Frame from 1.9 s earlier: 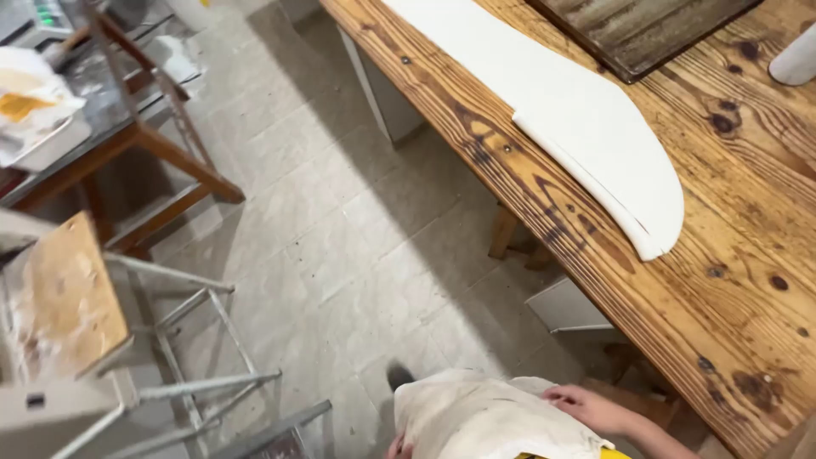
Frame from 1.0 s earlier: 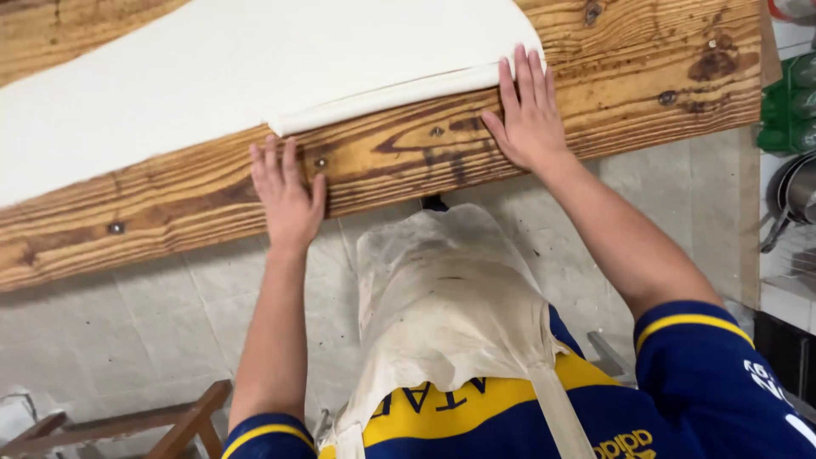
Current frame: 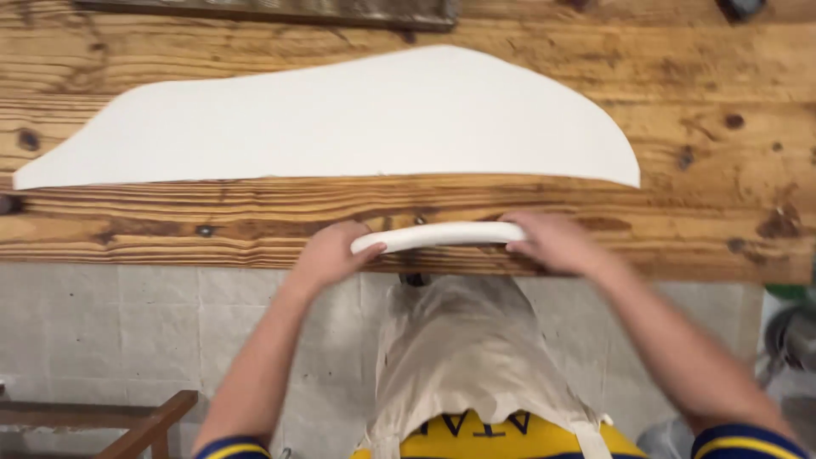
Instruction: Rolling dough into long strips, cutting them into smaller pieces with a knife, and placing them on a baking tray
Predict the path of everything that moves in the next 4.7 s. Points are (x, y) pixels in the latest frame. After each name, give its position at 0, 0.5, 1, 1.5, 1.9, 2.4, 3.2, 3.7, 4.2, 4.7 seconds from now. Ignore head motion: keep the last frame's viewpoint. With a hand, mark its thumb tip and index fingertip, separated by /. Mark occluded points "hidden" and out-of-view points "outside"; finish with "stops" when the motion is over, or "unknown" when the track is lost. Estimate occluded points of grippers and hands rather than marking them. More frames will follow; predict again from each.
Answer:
white dough rope with pinched segments: (440, 233) (426, 214) (425, 236) (419, 250) (436, 215) (436, 188) (432, 235) (435, 223) (434, 232) (434, 222)
left hand: (383, 251)/(368, 248) (440, 241)/(423, 195) (376, 265)/(363, 223) (328, 253)/(319, 217) (356, 272)/(339, 223) (374, 220)/(368, 184) (411, 210)/(416, 200) (423, 212)/(420, 178) (424, 212)/(416, 174) (416, 202)/(408, 157)
right hand: (506, 248)/(503, 222) (446, 226)/(449, 190) (496, 265)/(497, 230) (529, 245)/(537, 207) (524, 242)/(531, 204) (489, 224)/(496, 190) (443, 212)/(441, 186) (431, 217)/(431, 187) (444, 216)/(448, 177) (444, 199)/(455, 164)

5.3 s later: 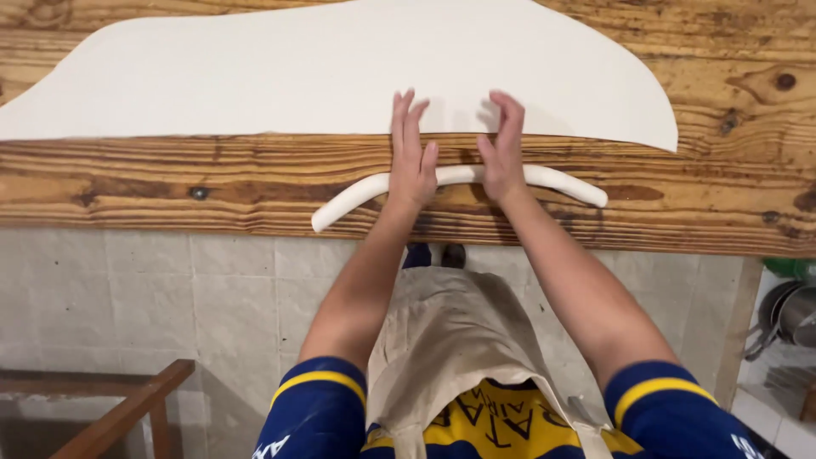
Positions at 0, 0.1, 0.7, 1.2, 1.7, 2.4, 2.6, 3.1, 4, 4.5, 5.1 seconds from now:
white dough rope with pinched segments: (458, 173) (456, 201) (460, 188) (460, 190) (465, 181) (465, 193) (473, 151) (455, 184) (331, 74) outside outside
left hand: (435, 144)/(428, 102) (435, 189)/(428, 148) (414, 246)/(402, 203) (409, 253)/(409, 203) (407, 211)/(403, 159) (467, 250)/(491, 207) (481, 166)/(485, 117) (386, 211)/(386, 187) (295, 138)/(320, 131) outside outside
right hand: (479, 139)/(492, 96) (487, 190)/(495, 150) (503, 228)/(515, 191) (517, 239)/(517, 197) (521, 207)/(523, 164) (498, 245)/(487, 203) (515, 154)/(530, 107) (558, 200)/(564, 180) outside unknown

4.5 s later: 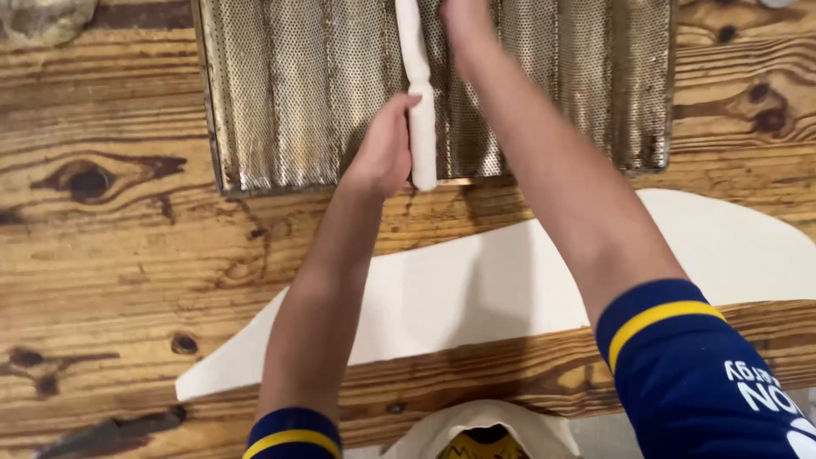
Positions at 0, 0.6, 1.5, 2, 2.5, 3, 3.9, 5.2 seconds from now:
white dough rope with pinched segments: (414, 57) (412, 79) (414, 84) (414, 80) (416, 111) (427, 169) stops
large flat dough sheet: (510, 283) (510, 283) (510, 283) (510, 283) (510, 283) (510, 283) (505, 292) (538, 279)
left hand: (416, 102)/(427, 105) (380, 36)/(405, 21) (382, 19)/(408, 12) unknown

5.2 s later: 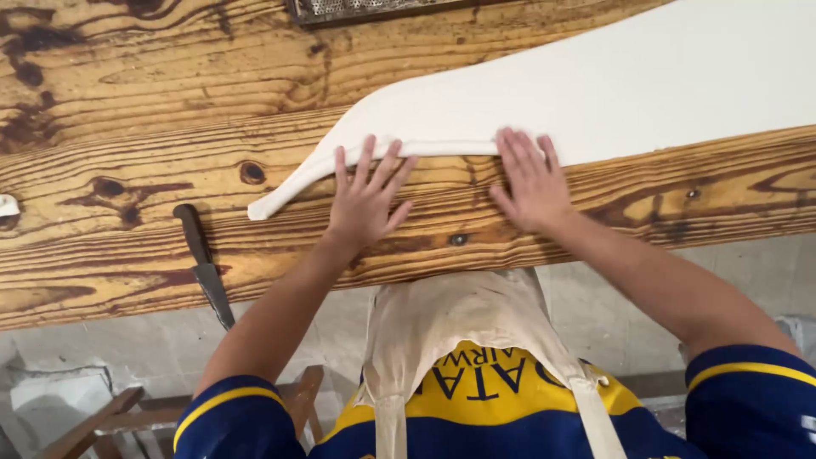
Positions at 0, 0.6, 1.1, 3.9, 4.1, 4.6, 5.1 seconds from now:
large flat dough sheet: (612, 96) (651, 73) (642, 68) (575, 49) stops
dark-handled kitchen knife: (205, 265) (205, 265) (205, 265) (209, 276) (208, 276) (381, 171) (366, 116)
left hand: (416, 198)/(414, 152) (502, 184)/(516, 138) (567, 169)/(575, 122) (221, 219)/(182, 234) (191, 234)/(164, 229) (386, 217)/(358, 202) (299, 141)/(265, 145)
right hand: (494, 171)/(512, 119) (565, 152)/(571, 102) (684, 79)/(722, 34) (664, 157)/(658, 128) (556, 172)/(544, 155) (384, 155)/(374, 152) (394, 113)/(355, 94)

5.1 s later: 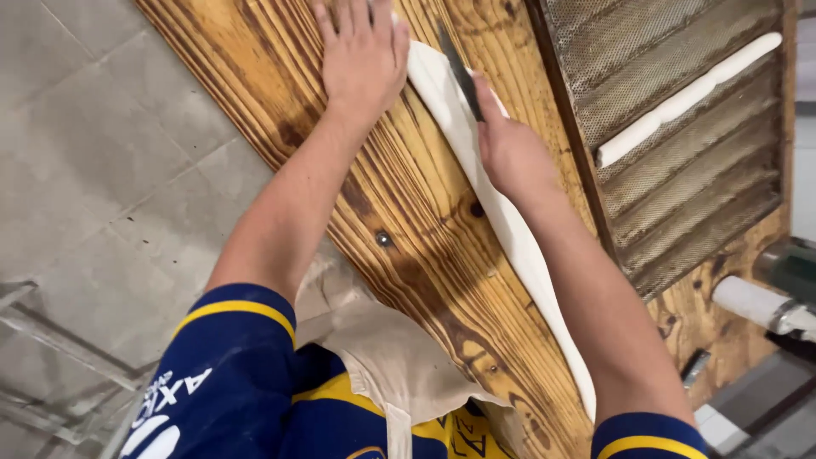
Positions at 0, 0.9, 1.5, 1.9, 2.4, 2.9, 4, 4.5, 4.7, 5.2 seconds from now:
dark-handled kitchen knife: (474, 99) (542, 255) (625, 451) outside outside (602, 408) (549, 387) (540, 402) (530, 312) (513, 272)
left hand: (402, 20)/outside (403, 74)/(404, 34) (538, 370)/(561, 345) (560, 417)/(592, 415) (558, 420)/(586, 413) (561, 356)/(583, 329) (461, 325)/(490, 317) (415, 241)/(429, 220) (446, 202)/(447, 142) (471, 202)/(479, 116)
right hand: (476, 124)/(478, 75) (558, 281)/(521, 229) outside/(610, 415) outside outside/(585, 446) (585, 399)/(594, 395) (511, 373)/(549, 348) (511, 393)/(542, 348) (512, 320)/(530, 298) (505, 274)/(513, 269)

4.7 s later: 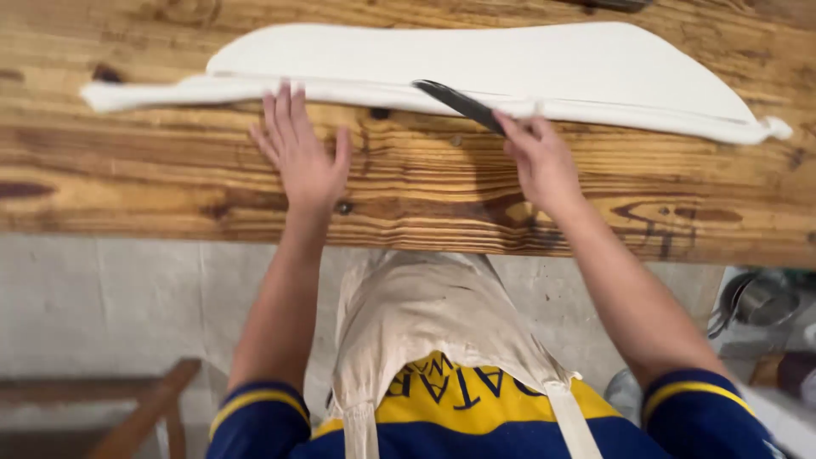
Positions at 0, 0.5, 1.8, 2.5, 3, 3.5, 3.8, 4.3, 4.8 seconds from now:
dark-handled kitchen knife: (495, 121) (467, 106) (82, 102) (66, 62) stops
smooth white dough rope: (389, 97) (389, 97) (389, 97) (398, 87) (382, 186) (379, 172) (383, 124) (373, 142) (377, 181)
tapered dough end piece: (153, 94) (153, 94) hidden outside outside outside hidden hidden hidden
left hand: (348, 119)/(298, 79) (385, 95)/(311, 31) unknown
right hand: (513, 142)/(498, 109) (484, 113)/(475, 102) (120, 121)/(144, 128) (461, 109)/(469, 75) (413, 199)/(411, 173) (437, 212)/(457, 168) (469, 98)/(507, 60) (496, 115)/(537, 78) (507, 161)/(538, 126)

